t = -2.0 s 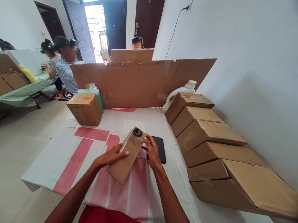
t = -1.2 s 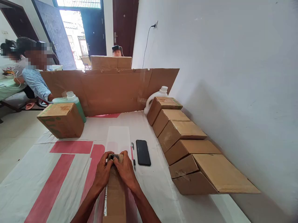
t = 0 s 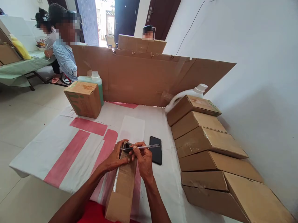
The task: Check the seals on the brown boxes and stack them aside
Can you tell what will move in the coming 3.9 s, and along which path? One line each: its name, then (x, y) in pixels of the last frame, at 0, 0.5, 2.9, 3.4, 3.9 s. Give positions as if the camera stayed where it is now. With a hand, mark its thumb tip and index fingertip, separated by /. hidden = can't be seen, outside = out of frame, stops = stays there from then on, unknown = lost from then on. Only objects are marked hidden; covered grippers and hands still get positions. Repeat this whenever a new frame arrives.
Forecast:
narrow brown cardboard box with a dark ring: (123, 185) (122, 180) hidden (122, 169) (126, 170)
black smartphone: (156, 151) (156, 151) (128, 156) (136, 152) (158, 147)
clear pen with black grip: (142, 147) (149, 133) (143, 140) stops
right hand: (133, 145)/(133, 148) (144, 132)/(146, 137) (135, 150)/(123, 150) (148, 147)/(130, 147) (164, 141)/(161, 150)

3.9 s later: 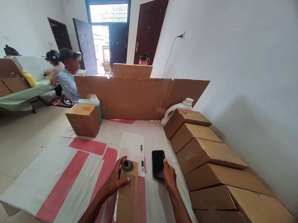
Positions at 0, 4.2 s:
brown cardboard box with green coconut print: (83, 120) (100, 163)
left hand: (129, 178)/(126, 157) (81, 161)/(92, 154)
right hand: (164, 157)/(163, 168) (117, 171)/(117, 161)

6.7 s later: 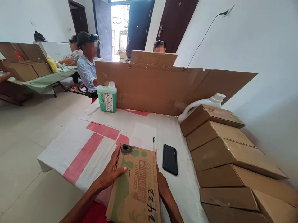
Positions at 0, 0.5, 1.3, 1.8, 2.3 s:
brown cardboard box with green coconut print: (135, 185) (140, 189) (143, 184) (144, 188) (144, 183)
clear pen with black grip: (154, 144) (154, 144) (156, 144) (164, 145) (174, 139)
left hand: (126, 167)/(122, 146) (136, 151)/(135, 146) (139, 150)/(140, 151) (142, 158)/(141, 150) (143, 157)/(141, 150)
right hand: (151, 167)/(151, 180) (141, 149)/(143, 156) (151, 149)/(156, 154) (147, 143)/(148, 146) (160, 138)/(158, 143)

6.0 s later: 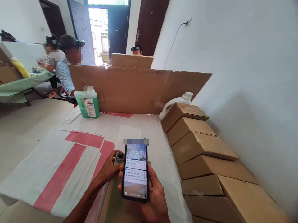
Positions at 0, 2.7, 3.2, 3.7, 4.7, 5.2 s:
brown cardboard box with green coconut print: hidden (76, 118) (83, 114) (79, 113) stops
black smartphone: (136, 171) hidden hidden (156, 168) stops

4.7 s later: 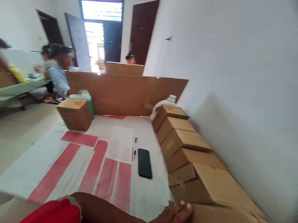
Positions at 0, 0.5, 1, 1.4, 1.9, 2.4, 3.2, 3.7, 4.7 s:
narrow brown cardboard box with a dark ring: hidden (109, 150) (106, 147) (108, 147) (105, 150) (110, 144) (109, 157) (112, 169) (112, 172)
left hand: outside (102, 178)/(93, 160) (96, 157)/(94, 145) (97, 158)/(99, 154) (96, 152)/(99, 135) (102, 139)/(102, 140) (106, 145)/(107, 142) (109, 143)/(110, 140) (114, 151)/(113, 141)

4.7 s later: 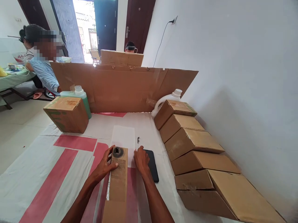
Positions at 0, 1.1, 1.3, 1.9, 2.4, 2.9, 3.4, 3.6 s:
narrow brown cardboard box with a dark ring: (116, 186) (116, 191) (117, 190) (116, 188) (117, 188) (115, 202) (117, 190) (116, 193)
black smartphone: (152, 165) (152, 165) (152, 165) (149, 163) (146, 163) (117, 159) (120, 160) (121, 159)

